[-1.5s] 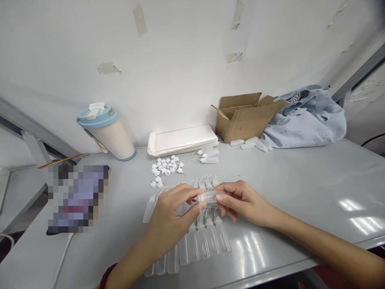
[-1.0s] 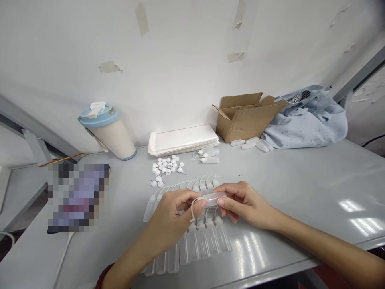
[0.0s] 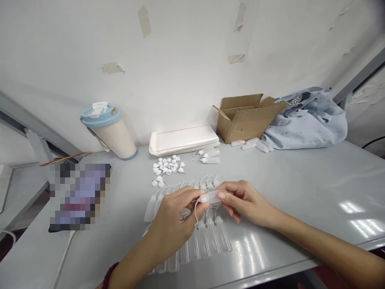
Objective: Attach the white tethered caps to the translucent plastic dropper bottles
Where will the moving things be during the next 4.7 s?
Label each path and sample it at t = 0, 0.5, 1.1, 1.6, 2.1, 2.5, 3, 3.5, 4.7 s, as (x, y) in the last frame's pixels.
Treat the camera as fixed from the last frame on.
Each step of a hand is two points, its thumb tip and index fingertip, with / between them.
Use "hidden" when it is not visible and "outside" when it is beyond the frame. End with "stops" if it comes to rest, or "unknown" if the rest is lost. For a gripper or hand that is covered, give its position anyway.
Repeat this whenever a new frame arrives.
translucent dropper bottle: (212, 197) (213, 200) (216, 199) (219, 199) (218, 204) (217, 202) (222, 207) (218, 202) (215, 167)
white needle cap: (200, 199) (201, 202) (202, 199) (205, 201) (210, 208) (209, 205) (211, 210) (210, 205) (208, 167)
left hand: (206, 202)/(210, 201) (208, 202)/(204, 220) (207, 202)/(206, 214) (209, 202)/(202, 223) (209, 212)/(205, 224) (210, 209)/(202, 223) (212, 214)/(197, 228) (207, 210)/(202, 220) (159, 185)/(164, 186)
right hand: (218, 194)/(217, 206) (217, 197)/(222, 212) (217, 203)/(216, 208) (221, 199)/(213, 200) (220, 192)/(230, 210) (219, 194)/(215, 203) (221, 206)/(219, 215) (219, 194)/(219, 209) (221, 170)/(224, 171)

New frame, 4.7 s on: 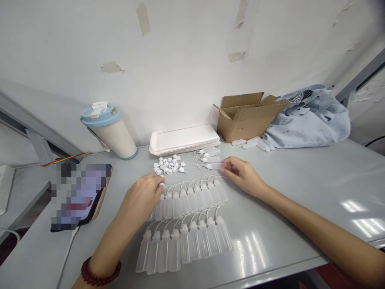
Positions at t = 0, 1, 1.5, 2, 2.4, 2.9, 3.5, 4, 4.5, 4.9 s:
translucent dropper bottle: (221, 192) (221, 192) (221, 192) (221, 191) (222, 190) (220, 187) (220, 200) stops
white needle cap: (162, 184) (164, 175) (166, 177) (169, 178) (172, 180) (196, 190) (208, 195) (201, 193) (204, 197) (204, 198)
left hand: (160, 184)/(165, 185) (164, 175)/(164, 174) (167, 177)/(167, 175) (169, 180)/(170, 178) (172, 181)/(173, 180) (194, 192)/(198, 190) (203, 199)/(208, 195) (198, 196)/(203, 194) (203, 197)/(205, 197) (206, 198)/(207, 202)
right hand: (222, 169)/(225, 171) (223, 167)/(221, 169) (223, 173)/(225, 173) (221, 189)/(231, 193) (221, 189)/(235, 195) (219, 190)/(225, 190) (217, 202)/(219, 199) (217, 203)/(219, 197) (217, 204)/(217, 198) (217, 205)/(216, 199)

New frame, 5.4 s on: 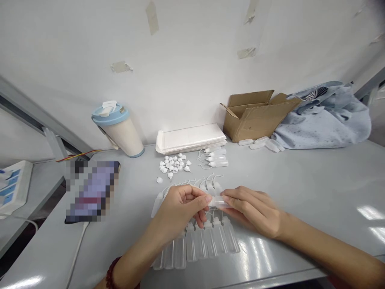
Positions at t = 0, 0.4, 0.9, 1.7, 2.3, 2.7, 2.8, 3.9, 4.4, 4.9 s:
translucent dropper bottle: (222, 201) (224, 199) (225, 198) (226, 199) (225, 202) (227, 201) (227, 201) (227, 204) (228, 205) (228, 209)
white needle cap: (211, 201) (211, 198) (214, 197) (214, 199) (214, 202) (214, 203) (214, 203) (216, 205) (217, 206) (223, 215)
left hand: (212, 195)/(209, 204) (212, 202)/(214, 201) (217, 196)/(213, 212) (214, 196)/(216, 215) (215, 199)/(217, 225) (215, 208)/(210, 224) (215, 207)/(212, 220) (214, 201)/(207, 226) (218, 207)/(212, 226) (212, 217)/(216, 232)
right hand: (226, 205)/(226, 203) (225, 208)/(224, 199) (227, 205)/(229, 203) (229, 205)/(229, 205) (228, 208)/(228, 206) (228, 204)/(224, 198) (229, 207)/(222, 199) (231, 211)/(222, 199) (235, 205)/(224, 206) (224, 191)/(228, 211)

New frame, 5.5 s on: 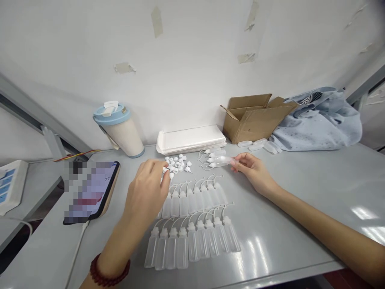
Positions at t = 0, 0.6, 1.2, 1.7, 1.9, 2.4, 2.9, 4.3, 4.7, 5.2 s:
translucent dropper bottle: (223, 161) (220, 155) stops
translucent dropper bottle: (221, 194) (221, 194) (221, 194) (221, 194) (221, 194) (220, 193) (222, 188) (227, 200) (222, 194) (221, 197)
white needle cap: hidden hidden (162, 178) (163, 178) (164, 179) (164, 179) (176, 178) (212, 196) (208, 193) (207, 194)
left hand: (165, 172)/(169, 170) (160, 174)/(161, 170) (160, 180)/(165, 175) (160, 181)/(166, 177) (160, 181)/(167, 177) (161, 181)/(167, 178) (178, 178)/(178, 177) (216, 199)/(217, 196) (213, 196)/(213, 195) (214, 199)/(211, 192)
right hand: (231, 162)/(235, 162) (233, 161)/(227, 151) (235, 160)/(231, 151) (234, 163)/(227, 156) (232, 165)/(226, 157) (221, 194)/(230, 200) (222, 191)/(230, 197) (225, 186)/(223, 190) (226, 200)/(222, 189) (226, 193)/(224, 204)

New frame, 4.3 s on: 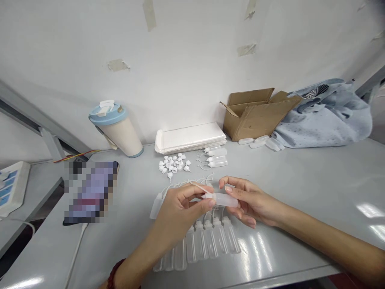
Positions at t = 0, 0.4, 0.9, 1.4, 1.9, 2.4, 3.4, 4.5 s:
translucent dropper bottle: (226, 200) (221, 194) stops
left hand: (214, 200)/(216, 196) (211, 197)/(212, 196) (213, 200)/(210, 192) (215, 199)/(209, 200) (213, 197)/(211, 202) (213, 202)/(209, 202) (212, 202)/(213, 203) (211, 204)/(218, 200)
right hand: (224, 186)/(222, 190) (225, 201)/(221, 189) (224, 193)/(223, 204) (226, 195)/(223, 204) (224, 191)/(222, 201) (226, 187)/(229, 205) (223, 196)/(218, 190) (225, 189)/(223, 197)

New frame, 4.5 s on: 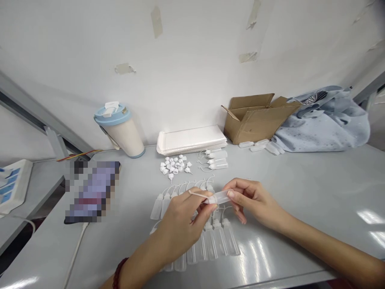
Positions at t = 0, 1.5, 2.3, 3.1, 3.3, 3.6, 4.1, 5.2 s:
translucent dropper bottle: (221, 197) (223, 195) (226, 201) (222, 170) stops
white needle cap: (210, 200) (212, 199) (217, 206) (215, 170) (216, 171) (218, 171) (215, 178) (215, 178)
translucent dropper bottle: hidden hidden hidden (213, 196) (213, 196) (213, 196) (214, 194) (232, 177)
left hand: (212, 205)/(218, 202) (214, 201)/(210, 216) (215, 211)/(217, 217) (172, 175)/(178, 173) (182, 178)/(187, 174) (189, 185)/(195, 176) (183, 182)/(190, 181) (183, 175)/(184, 168)
right hand: (226, 191)/(224, 199) (228, 192)/(221, 195) (231, 198)/(225, 209) (229, 172)/(224, 167) (228, 173)/(224, 169) (232, 173)/(226, 169) (218, 199)/(209, 198) (231, 178)/(235, 178)

